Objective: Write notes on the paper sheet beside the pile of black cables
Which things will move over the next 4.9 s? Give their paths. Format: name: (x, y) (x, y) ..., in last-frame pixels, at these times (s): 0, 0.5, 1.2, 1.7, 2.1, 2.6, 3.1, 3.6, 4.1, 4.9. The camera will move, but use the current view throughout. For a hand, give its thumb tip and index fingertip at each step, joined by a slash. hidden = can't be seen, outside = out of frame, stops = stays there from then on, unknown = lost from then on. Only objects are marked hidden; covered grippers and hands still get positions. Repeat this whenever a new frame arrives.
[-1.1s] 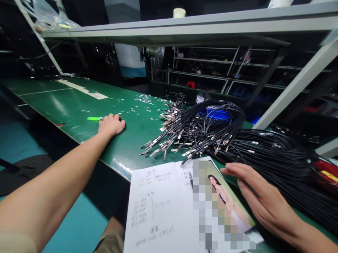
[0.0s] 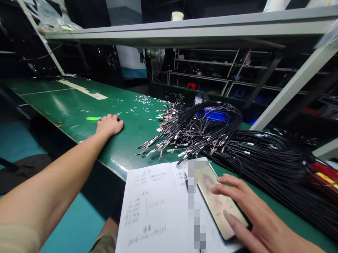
right hand: (233, 213)/(219, 191) (229, 212)/(213, 192) (226, 219)/(214, 194) (229, 216)/(216, 196) (252, 214)/(237, 210) (245, 208)/(228, 196) (236, 211)/(222, 196) (243, 212)/(230, 200) (240, 209)/(229, 195) (240, 211)/(230, 196)

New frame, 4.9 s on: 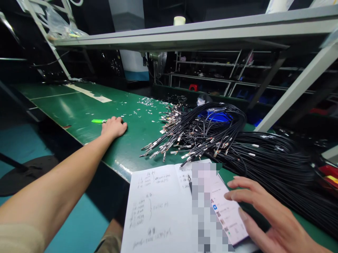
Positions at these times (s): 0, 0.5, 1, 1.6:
right hand: (246, 214)/(235, 199) (257, 209)/(244, 200) (277, 223)/(259, 213) (288, 244)/(264, 230)

